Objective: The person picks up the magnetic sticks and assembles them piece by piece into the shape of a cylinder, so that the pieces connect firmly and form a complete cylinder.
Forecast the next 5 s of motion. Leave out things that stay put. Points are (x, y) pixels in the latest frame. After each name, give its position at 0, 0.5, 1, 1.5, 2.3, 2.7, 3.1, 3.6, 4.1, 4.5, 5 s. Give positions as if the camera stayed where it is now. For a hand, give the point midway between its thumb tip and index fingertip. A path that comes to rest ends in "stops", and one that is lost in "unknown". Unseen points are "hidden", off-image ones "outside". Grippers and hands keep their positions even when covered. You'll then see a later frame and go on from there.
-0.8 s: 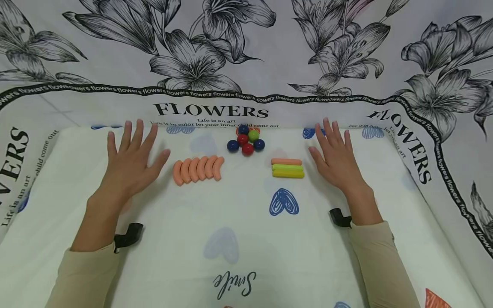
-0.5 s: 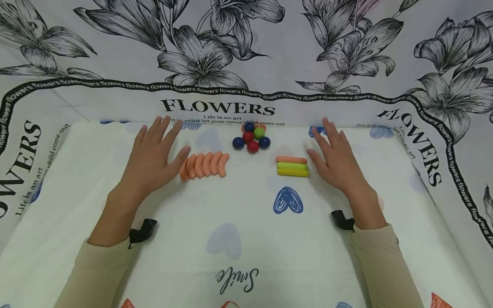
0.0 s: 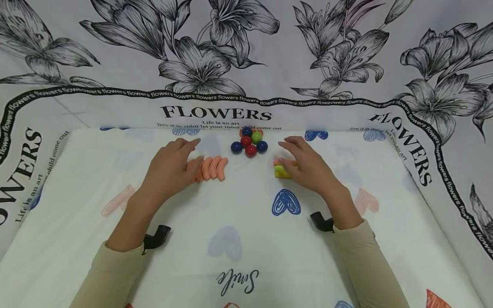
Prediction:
red magnetic ball: (251, 151) (251, 151) (250, 151) (251, 152) (249, 157) (249, 160) (250, 160) (248, 157) (245, 162) stops
curved pink magnetic stick: (221, 169) (221, 169) (224, 167) (226, 165) (233, 173) (232, 170) (236, 174) (236, 179) stops
left hand: (194, 150) (214, 156) (223, 162) (221, 168) (229, 172) (229, 170) (237, 173) (235, 171) stops
right hand: (274, 153) (248, 150) (242, 153) (242, 154) (243, 158) (241, 161) (241, 161) (241, 158) (238, 163) (237, 163) (249, 144)

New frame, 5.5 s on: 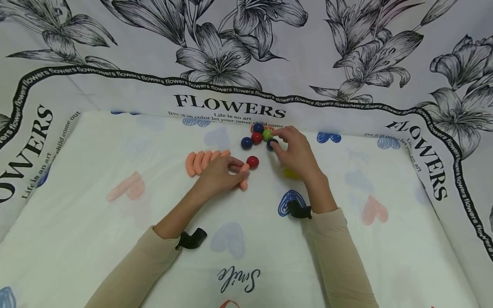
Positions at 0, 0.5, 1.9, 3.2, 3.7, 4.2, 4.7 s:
blue magnetic ball: (272, 145) (273, 144) (266, 152) (258, 193) (258, 193) (262, 192) (267, 190)
left hand: (242, 169) (242, 169) (242, 169) (243, 170) (242, 169) (242, 170) (229, 159)
right hand: (267, 138) (264, 144) (260, 154) (249, 196) (250, 196) (251, 195) (255, 193)

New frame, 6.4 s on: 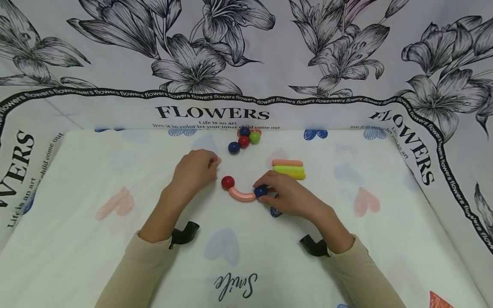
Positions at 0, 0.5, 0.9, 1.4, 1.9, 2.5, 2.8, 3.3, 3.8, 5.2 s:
red magnetic ball: (228, 182) (228, 185) (229, 185) (228, 185) (227, 186) (228, 186) (227, 188) (227, 189) stops
curved pink magnetic stick: (217, 162) (224, 165) (223, 164) (224, 163) (226, 161) (228, 164) (229, 166) (229, 169) (227, 170) (227, 174)
left hand: (211, 166) (217, 171) (220, 165) (220, 164) (225, 160) (228, 162) (229, 164) (228, 166) (226, 168) (226, 170)
right hand: (251, 195) (252, 196) (253, 196) (252, 196) (253, 196) (253, 195) (252, 195) (254, 189) (253, 188) (250, 155)

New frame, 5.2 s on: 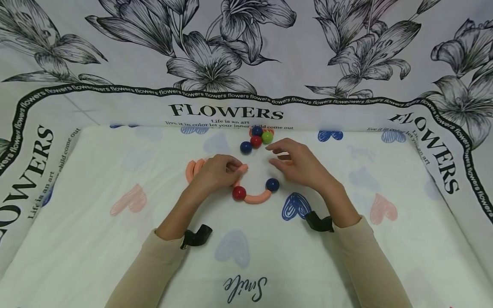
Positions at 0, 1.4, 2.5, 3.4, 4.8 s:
blue magnetic ball: (246, 147) (246, 148) (249, 152) (255, 161) (253, 165)
right hand: (263, 156) (236, 150) (241, 153) (247, 162) (245, 168)

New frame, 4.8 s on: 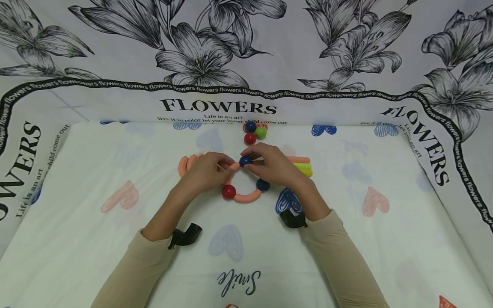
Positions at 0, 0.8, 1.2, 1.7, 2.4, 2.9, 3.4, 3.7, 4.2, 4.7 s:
red magnetic ball: (229, 192) (228, 193) (229, 194) (232, 197) (245, 203) (245, 202) (246, 202) (246, 201) (259, 194) (262, 191)
blue magnetic ball: (263, 184) (263, 184) (263, 184) (264, 181) (261, 173) (259, 173) (260, 172) (259, 172) (254, 162) (254, 160)
blue magnetic ball: (246, 161) (244, 164) (244, 164) (241, 166) (233, 171) (232, 170) (232, 171) (229, 171) (229, 176) (231, 177)
curved pink magnetic stick: (248, 198) (248, 198) (248, 198) (252, 199) (260, 194) (258, 195) (261, 186) (262, 180) (264, 173) (265, 171)
curved pink magnetic stick: (230, 172) (230, 172) (229, 173) (229, 179) (230, 190) (230, 191) (230, 192) (230, 194) (239, 193) (242, 193)
left hand: (230, 169) (229, 170) (229, 170) (226, 172) (225, 175) (223, 169) (230, 169) (227, 172) (213, 157) (203, 157)
right hand: (238, 164) (241, 165) (248, 180) (252, 181) (252, 174) (245, 183) (233, 206) (234, 205) (248, 198) (251, 193)

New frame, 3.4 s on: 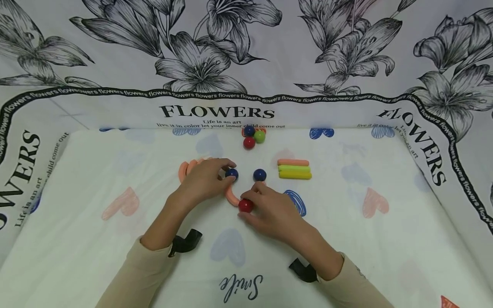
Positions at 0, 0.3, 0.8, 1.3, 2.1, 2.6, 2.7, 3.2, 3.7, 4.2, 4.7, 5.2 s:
red magnetic ball: (246, 205) (246, 205) (259, 197) (262, 194) (265, 190) (266, 187) stops
blue magnetic ball: (260, 175) (258, 175) (253, 165) (253, 164) (251, 162) stops
blue magnetic ball: (232, 175) (229, 175) (229, 180) (231, 181) (232, 183) (233, 184) (232, 185) stops
curved pink magnetic stick: (260, 189) (261, 183) (264, 176) (264, 175) (264, 172) stops
curved pink magnetic stick: (230, 196) (230, 197) (239, 197) (242, 197) (245, 196) (247, 196) stops
curved pink magnetic stick: hidden hidden hidden (208, 163) (216, 168) (221, 160) (222, 161) (226, 169) (230, 168) stops
left hand: (229, 173) (227, 176) (213, 162) (202, 161) (212, 167) (220, 160) (220, 159) (226, 164) (230, 164) stops
right hand: (234, 210) (235, 209) (248, 202) (251, 197) (255, 193) (257, 190) stops

